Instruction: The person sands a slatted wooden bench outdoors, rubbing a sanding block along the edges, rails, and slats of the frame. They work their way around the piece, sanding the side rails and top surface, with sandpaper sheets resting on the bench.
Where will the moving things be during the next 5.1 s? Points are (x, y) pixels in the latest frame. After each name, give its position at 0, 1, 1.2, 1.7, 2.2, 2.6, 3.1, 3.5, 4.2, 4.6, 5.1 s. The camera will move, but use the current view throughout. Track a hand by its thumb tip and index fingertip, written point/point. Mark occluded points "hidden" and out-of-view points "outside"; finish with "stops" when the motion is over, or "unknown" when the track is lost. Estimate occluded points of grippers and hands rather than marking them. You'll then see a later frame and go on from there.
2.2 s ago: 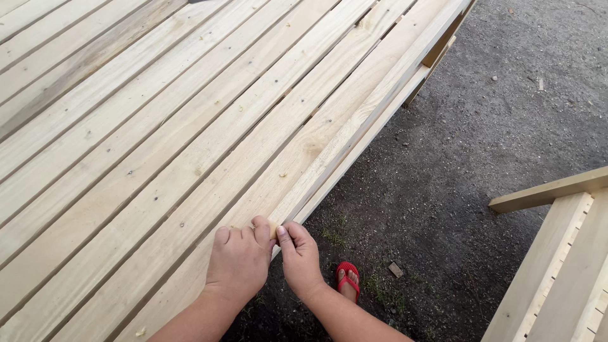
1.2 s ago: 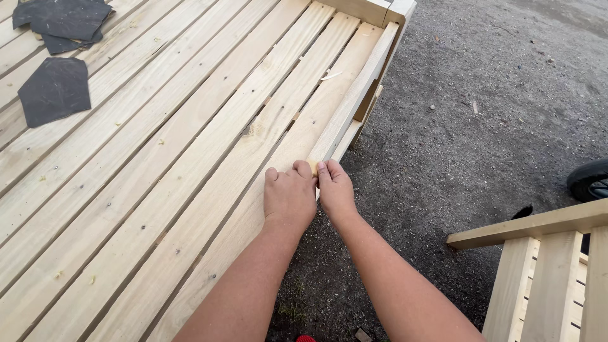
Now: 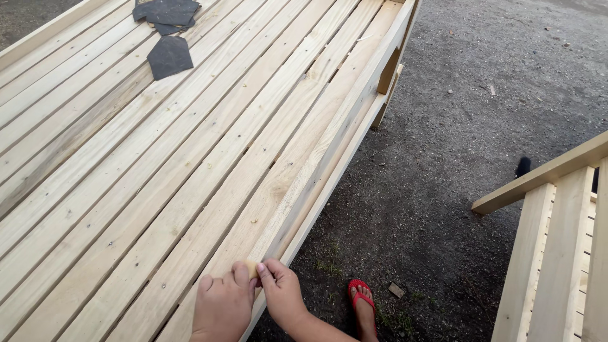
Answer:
folded tan and black sandpaper: (252, 270) (372, 73) (372, 73) (340, 127) (250, 267) (271, 239) (354, 111) (372, 81) (275, 239) outside outside
left hand: (253, 282)/(238, 269) (376, 78)/(362, 76) (378, 77)/(362, 75) (345, 132)/(330, 124) (250, 279)/(236, 260) (273, 248)/(257, 240) (355, 116)/(340, 112) (372, 87)/(359, 82) (274, 256)/(258, 239) outside outside
right hand: (258, 266)/(256, 279) (375, 72)/(372, 81) (378, 73)/(374, 80) (345, 129)/(343, 135) (258, 268)/(259, 273) (277, 241)/(277, 247) (360, 111)/(356, 117) (375, 77)/(376, 86) (283, 234)/(288, 246) outside outside

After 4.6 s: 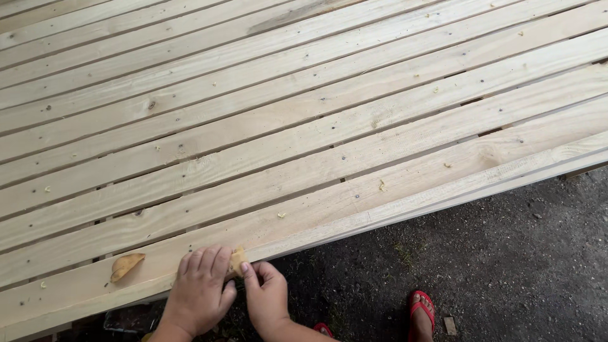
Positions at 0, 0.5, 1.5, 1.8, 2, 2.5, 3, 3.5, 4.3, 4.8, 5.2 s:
folded tan and black sandpaper: (237, 261) (297, 244) hidden hidden hidden (412, 192) (367, 207) hidden hidden outside (520, 153)
left hand: (231, 281)/(226, 246) (288, 237)/(280, 235) (266, 238)/(257, 238) (173, 267)/(169, 266) (205, 257)/(200, 256) (467, 167)/(453, 171) (416, 187)/(406, 190) (195, 262)/(189, 262) (470, 169)/(457, 170) outside/(596, 127) (519, 163)/(503, 153)
right hand: (242, 264)/(242, 276) (302, 252)/(303, 264) (285, 281)/(271, 240) (192, 311)/(177, 271) (226, 296)/(210, 257) (468, 209)/(476, 169) (425, 229)/(425, 187) (216, 303)/(202, 264) (495, 200)/(498, 163) outside (551, 194)/(565, 172)

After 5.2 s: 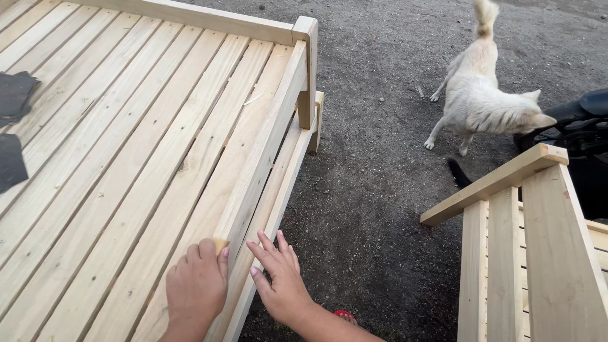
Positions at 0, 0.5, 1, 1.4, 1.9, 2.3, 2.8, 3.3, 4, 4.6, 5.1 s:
folded tan and black sandpaper: (219, 245) (199, 322) (267, 144) (292, 76) (284, 99) (240, 227) (266, 155) (286, 97) (273, 115) (254, 186) (330, 142)
left hand: (225, 254)/(209, 257) (209, 318)/(191, 312) (270, 150)/(258, 147) (294, 81)/(282, 78) (288, 107)/(275, 101) (241, 241)/(227, 208) (242, 240)/(231, 204) (287, 101)/(274, 73) (278, 126)/(264, 112) (262, 170)/(265, 164) (241, 116)/(225, 102)
right hand: (253, 271)/(248, 241) (220, 282)/(241, 250) (288, 193)/(301, 175) (318, 168)/(329, 153) (315, 180)/(318, 169) (252, 232)/(253, 220) (254, 233)/(262, 222) (316, 183)/(320, 182) (309, 177)/(314, 171) (259, 207)/(264, 162) (327, 154)/(339, 131)

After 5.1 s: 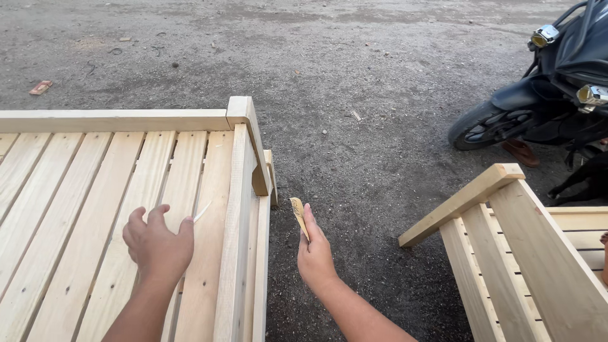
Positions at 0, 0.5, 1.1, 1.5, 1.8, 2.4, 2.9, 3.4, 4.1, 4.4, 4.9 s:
folded tan and black sandpaper: (300, 218) (247, 241) (242, 190) (240, 209) (241, 216) (238, 261) (241, 265) (249, 219) (254, 187) (257, 187) (254, 175)
left hand: (189, 221)/(164, 208) (211, 192)/(188, 175) (205, 196)/(182, 177) stops
right hand: (301, 232)/(306, 203) (244, 242)/(248, 222) (239, 189)/(242, 177) (235, 198)/(239, 183) (237, 216)/(238, 200) (235, 256)/(238, 238) (239, 258)/(242, 244) (246, 209)/(248, 200) (258, 177)/(246, 182) (259, 175)/(249, 181) (250, 181)/(246, 182)

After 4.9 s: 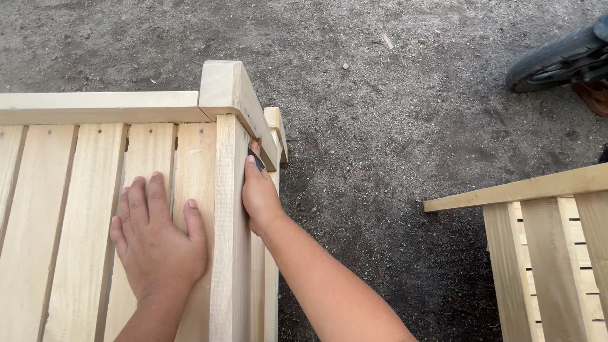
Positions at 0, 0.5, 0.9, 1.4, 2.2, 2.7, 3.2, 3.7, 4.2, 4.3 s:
folded tan and black sandpaper: (256, 156) (252, 164) (251, 141) (247, 148) (246, 122) (226, 284) outside outside (237, 258) (237, 234)
left hand: (189, 206)/(154, 177) (187, 206)/(152, 176) (188, 206)/(153, 177) (194, 206)/(157, 177) (199, 197)/(162, 168) (163, 230)/(157, 205) outside outside (236, 277)/(223, 244) (234, 253)/(224, 223)
right hand: (251, 168)/(246, 161) (250, 174)/(251, 161) (246, 146)/(240, 147) (246, 149)/(241, 130) (210, 169)/(213, 126) outside/(200, 299) (245, 329)/(258, 301) (259, 316)/(258, 318) (261, 270)/(259, 267) (260, 258)/(258, 255)

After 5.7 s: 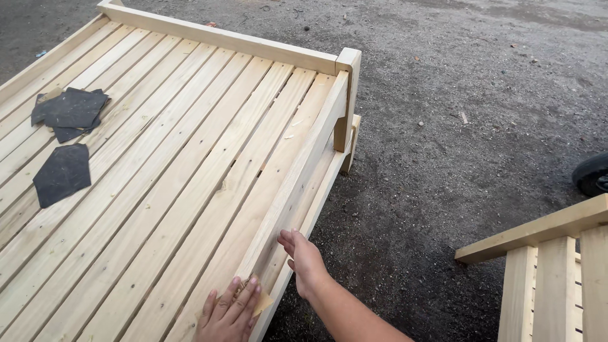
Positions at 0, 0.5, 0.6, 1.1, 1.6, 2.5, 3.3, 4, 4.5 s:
folded tan and black sandpaper: (253, 300) (302, 177) (327, 137) (341, 178) (298, 202) (308, 188) (307, 190) (306, 194) (312, 181)
left hand: (249, 312)/(253, 284) (300, 187)/(304, 172) (330, 145)/(335, 138) (307, 157)/(313, 163) (269, 199)/(264, 177) (266, 201)/(259, 178) stops
right hand: (294, 234)/(282, 234) (331, 230)/(320, 233) (337, 218)/(323, 221) (343, 194)/(341, 181) (285, 226)/(296, 211) (298, 198)/(306, 188) (283, 192)/(307, 193) (280, 194)/(307, 199) (284, 179)/(311, 183)

